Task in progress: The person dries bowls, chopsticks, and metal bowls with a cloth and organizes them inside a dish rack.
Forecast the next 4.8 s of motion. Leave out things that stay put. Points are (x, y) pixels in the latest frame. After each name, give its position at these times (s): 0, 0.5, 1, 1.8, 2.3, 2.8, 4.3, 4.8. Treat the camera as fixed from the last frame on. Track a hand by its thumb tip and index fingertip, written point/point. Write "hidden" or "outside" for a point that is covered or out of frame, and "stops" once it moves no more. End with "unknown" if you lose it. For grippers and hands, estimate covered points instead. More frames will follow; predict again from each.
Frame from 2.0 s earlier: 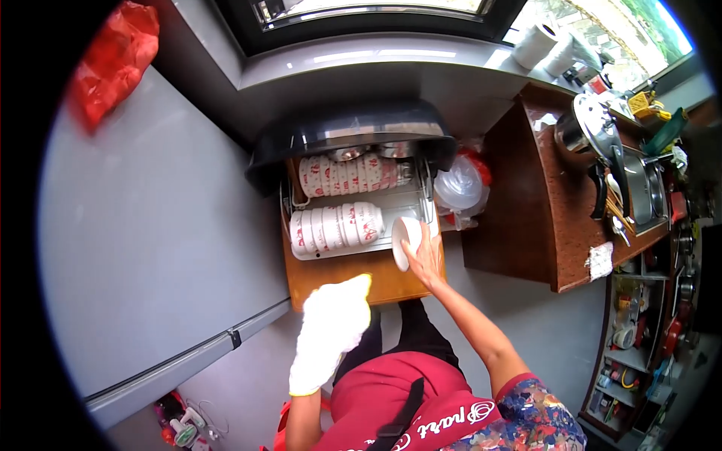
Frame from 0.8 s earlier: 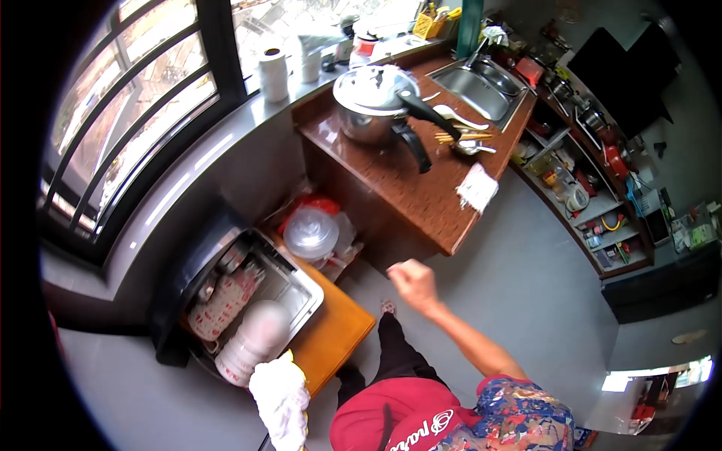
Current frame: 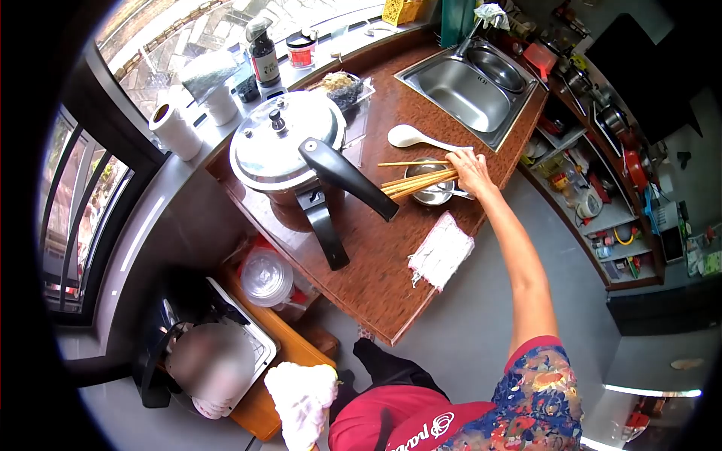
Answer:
white cloth with yellow trim: (301, 399) (300, 401) (273, 397) (206, 421) (219, 420) (266, 432) outside outside
bunch of wooden chopsticks: (421, 179) (461, 187) (323, 399) (258, 409) (271, 418) (288, 396) (241, 374) (240, 362)
left hand: (326, 382)/(319, 373) (323, 385)/(320, 378) (294, 397)/(283, 385) (225, 427)/(216, 409) (229, 408)/(215, 394) (279, 436)/(282, 424) (281, 437)/(278, 422) (246, 446)/(250, 426)
right hand: (463, 173)/(449, 157) (505, 203)/(505, 197) (335, 426)/(346, 432) (293, 430)/(311, 438) (292, 430)/(307, 435) (299, 409)/(303, 389) (229, 392)/(236, 399) (229, 381)/(237, 390)

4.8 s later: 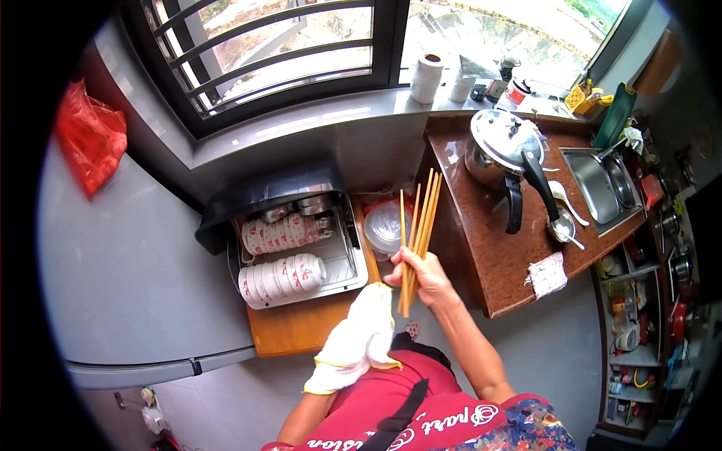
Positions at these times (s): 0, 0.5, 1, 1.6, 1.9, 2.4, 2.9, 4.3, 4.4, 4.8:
white cloth with yellow trim: (357, 339) (325, 317) (279, 340) (217, 368) (263, 380) (250, 383) (251, 383) (252, 372) stops
bunch of wooden chopsticks: (419, 242) (351, 314) (309, 340) (283, 282) (260, 260) (238, 244) (243, 242) (237, 243) stops
left hand: (372, 309)/(379, 299) (346, 302)/(342, 290) (276, 325)/(268, 326) (218, 354)/(209, 344) (268, 365)/(265, 366) (256, 367)/(252, 369) (259, 367)/(251, 366) (259, 359)/(253, 356) stops
right hand: (404, 248)/(397, 261) (351, 330)/(362, 336) (296, 352)/(305, 344) (274, 289)/(285, 298) (252, 264)/(259, 267) (229, 244)/(233, 243) (233, 249)/(244, 246) (267, 248)/(261, 235) (268, 248)/(262, 235) (268, 248)/(264, 241)

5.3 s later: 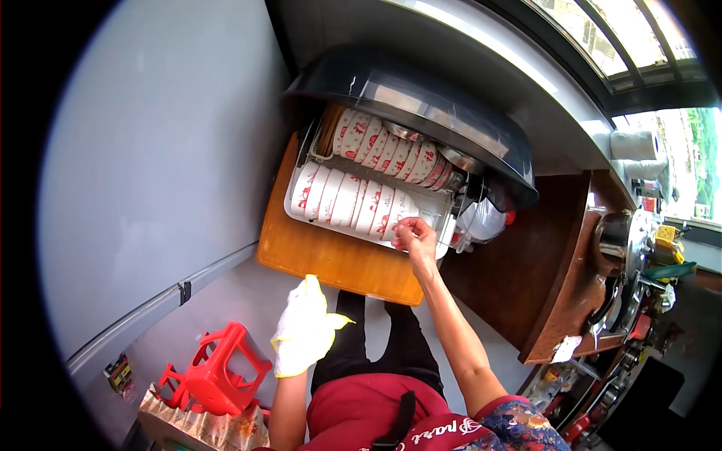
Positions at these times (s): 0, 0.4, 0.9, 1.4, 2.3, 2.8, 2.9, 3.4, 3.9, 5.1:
white cloth with yellow trim: (305, 328) (307, 339) (317, 319) (318, 308) (330, 312) (399, 322) (435, 331) (522, 354) (526, 364) (534, 367)
small steel bowl: hidden hidden hidden hidden hidden hidden (600, 322) (600, 322) (623, 330) (548, 354)
metal spoon: hidden hidden hidden hidden hidden hidden hidden (607, 336) (622, 333) hidden
left hand: (332, 314)/(320, 283) (332, 329)/(327, 302) (353, 316)/(334, 287) (341, 308)/(337, 291) (358, 323)/(352, 314) (422, 321)/(419, 320) (454, 330)/(452, 317) (528, 356)/(528, 343) (535, 359)/(539, 347) (566, 353)/(572, 336)
right hand: (400, 225)/(398, 223) (401, 230)/(392, 230) (397, 299)/(396, 298) (386, 355)/(395, 345) (376, 373)/(377, 369) (407, 359)/(412, 349) (443, 353)/(446, 344) (592, 344)/(607, 337) (619, 333)/(618, 333) (536, 376)/(536, 370)

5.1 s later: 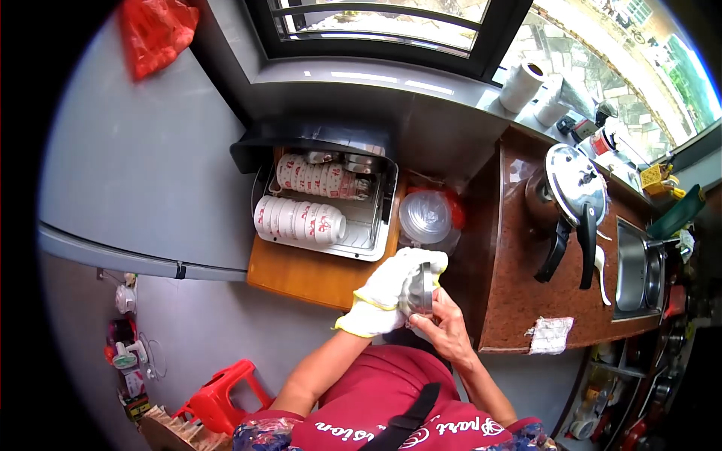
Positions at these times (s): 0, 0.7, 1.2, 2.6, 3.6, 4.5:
white cloth with yellow trim: (384, 293) (377, 299) (374, 301) (369, 317) (264, 290) (247, 321)
small steel bowl: (420, 290) (423, 263) (424, 288) hidden (342, 245) (281, 154)
left hand: (430, 280)/(438, 262) (395, 299)/(405, 274) (396, 309)/(405, 293) (407, 323)/(398, 284) (281, 288)/(284, 272) (255, 311)/(256, 303)
right hand: (412, 319)/(414, 312) (404, 296)/(401, 288) (419, 326)/(418, 323) (408, 292)/(406, 292) (347, 245)/(355, 226) (282, 162)/(267, 155)

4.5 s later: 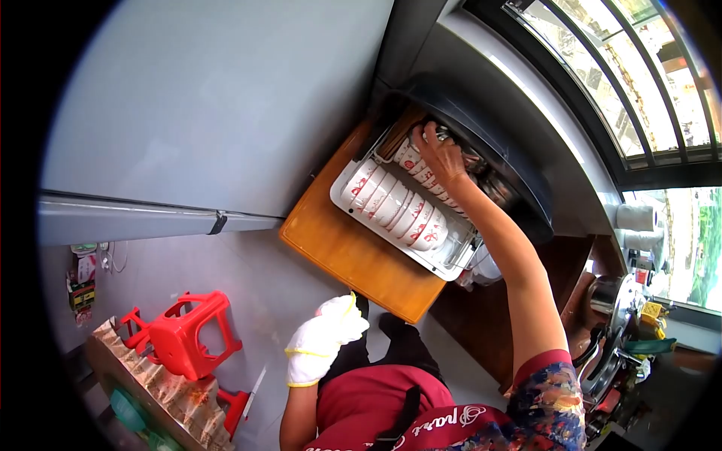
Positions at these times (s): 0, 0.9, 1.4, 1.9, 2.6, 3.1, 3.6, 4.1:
white cloth with yellow trim: (325, 336) (344, 328) (355, 347) (351, 388) (327, 389) stops
metal spoon: hidden (430, 203) (422, 323) (401, 281) (393, 261) (379, 284) (390, 264) (386, 257)
black cutlery drawer: hidden hidden hidden hidden (396, 245) (375, 249) stops
left hand: (340, 327)/(342, 315) (372, 324)/(374, 307) (369, 344)/(375, 338) (364, 374)/(369, 367) (335, 389)/(338, 384) (328, 391)/(328, 388) (330, 392)/(330, 389) (334, 391)/(334, 388)
right hand: (433, 146)/(422, 126) (436, 201)/(433, 179) (419, 323)/(416, 327) (397, 269)/(395, 265) (405, 250)/(397, 259) (392, 270)/(384, 274) (388, 268)/(396, 259) (378, 280)/(381, 272)

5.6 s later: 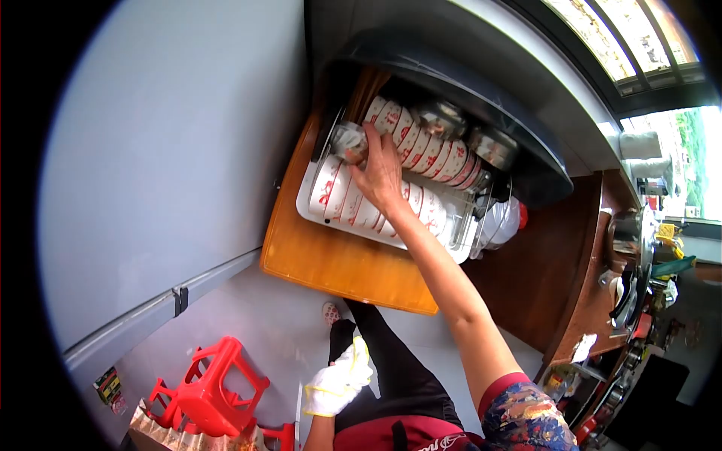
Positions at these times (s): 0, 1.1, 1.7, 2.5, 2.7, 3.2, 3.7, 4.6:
white cloth with yellow trim: (338, 380) (322, 357) (314, 356) (313, 359) (312, 358) (313, 357) (311, 356) (316, 352)
bunch of wooden chopsticks: (364, 94) (364, 94) (364, 94) (364, 94) (344, 120) (345, 122) (329, 126) (380, 133)
small steel bowl: (350, 142) (430, 111) stops
left hand: (360, 365)/(367, 356) (345, 345)/(347, 334) (322, 338)/(333, 328) (312, 337)/(328, 326) (311, 337)/(327, 326) (311, 335)/(330, 324) (313, 336)/(328, 325) (320, 332)/(335, 320)
right hand: (354, 165)/(367, 125) (461, 115)/(460, 121) (386, 110)/(394, 106) (364, 72)/(387, 75) (367, 71)/(388, 75) (366, 70)/(382, 74) (342, 120)/(350, 120) (388, 91)/(385, 94)

